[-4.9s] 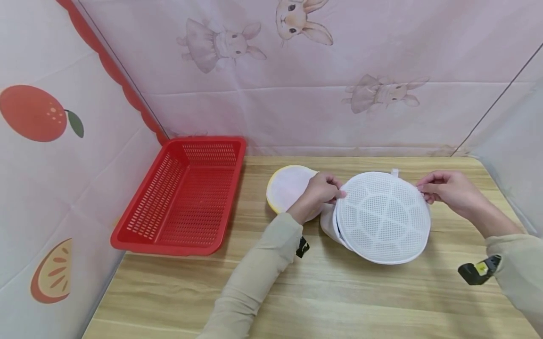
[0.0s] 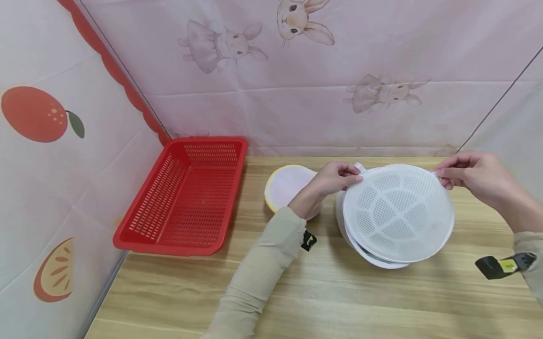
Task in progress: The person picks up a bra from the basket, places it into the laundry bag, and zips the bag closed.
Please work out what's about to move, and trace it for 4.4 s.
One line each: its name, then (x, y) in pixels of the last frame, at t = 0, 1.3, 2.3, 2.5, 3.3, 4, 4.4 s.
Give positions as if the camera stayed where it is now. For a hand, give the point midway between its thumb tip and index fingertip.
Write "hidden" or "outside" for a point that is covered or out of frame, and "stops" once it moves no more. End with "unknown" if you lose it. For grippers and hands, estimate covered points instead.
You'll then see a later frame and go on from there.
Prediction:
white round mesh laundry bag: (396, 215) (389, 216) (386, 218) (387, 217) (385, 218) (393, 222) (392, 224)
left hand: (356, 177) (345, 182) (339, 187) (338, 188) (347, 171) (350, 185) (352, 189)
right hand: (430, 173) (431, 183) (433, 186) (431, 186) (427, 187) (425, 180) (421, 178)

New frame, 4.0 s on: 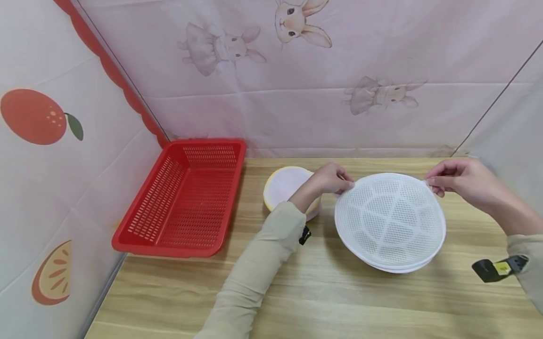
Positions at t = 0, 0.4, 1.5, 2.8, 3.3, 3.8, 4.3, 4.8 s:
left hand: (348, 186) (350, 190) (342, 195) (355, 193) (355, 191) (347, 191) stops
right hand: (422, 181) (418, 179) (423, 184) (410, 173) (413, 174) (418, 179) stops

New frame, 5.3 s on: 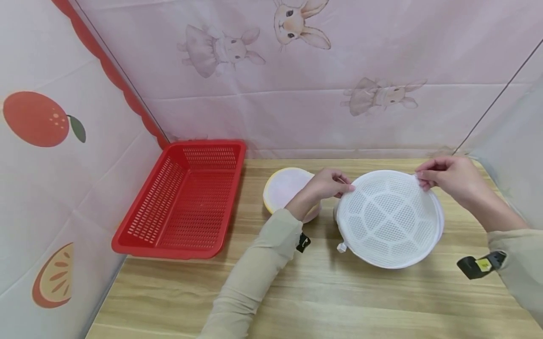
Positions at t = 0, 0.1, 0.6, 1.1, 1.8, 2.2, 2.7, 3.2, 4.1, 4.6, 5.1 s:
white round mesh laundry bag: (389, 219) (389, 219) (386, 221) (387, 222) (380, 218) (380, 218) (382, 214) (383, 210) (378, 212) stops
left hand: (349, 188) (350, 187) (351, 184) (352, 186) (339, 185) (338, 185) (339, 183) (347, 174) (342, 175) (340, 174) (333, 176)
right hand: (412, 173) (411, 171) (403, 170) (405, 172) (422, 181) (423, 181) (420, 175) (413, 167) (406, 167) (411, 170) (417, 180)

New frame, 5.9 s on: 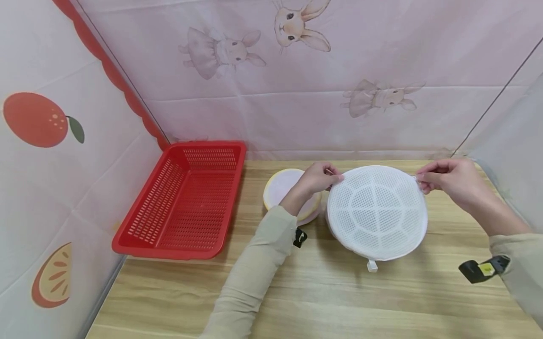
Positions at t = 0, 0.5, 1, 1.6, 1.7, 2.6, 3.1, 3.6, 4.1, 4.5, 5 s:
left hand: (338, 178) (346, 177) (346, 179) (340, 177) (338, 177) (344, 178) (350, 177) (351, 178) (341, 177) stops
right hand: (412, 177) (408, 168) (408, 169) (415, 176) (416, 179) (416, 172) (408, 166) (404, 166) (413, 177) (417, 182) (412, 178)

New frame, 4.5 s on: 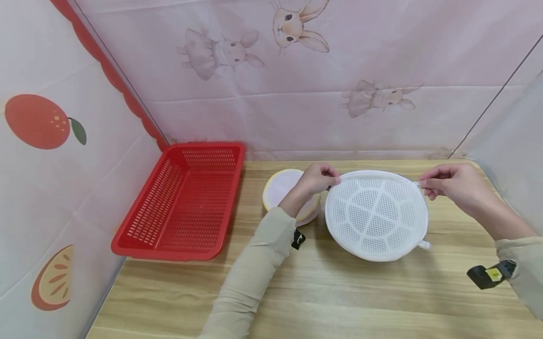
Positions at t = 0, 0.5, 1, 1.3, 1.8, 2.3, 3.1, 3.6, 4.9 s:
left hand: (336, 180) (337, 178) (349, 181) (348, 181) (339, 180) (334, 181) (342, 183) (352, 184) (343, 183)
right hand: (416, 182) (411, 179) (406, 173) (405, 173) (411, 178) (411, 182) (409, 173) (399, 170) (412, 176)

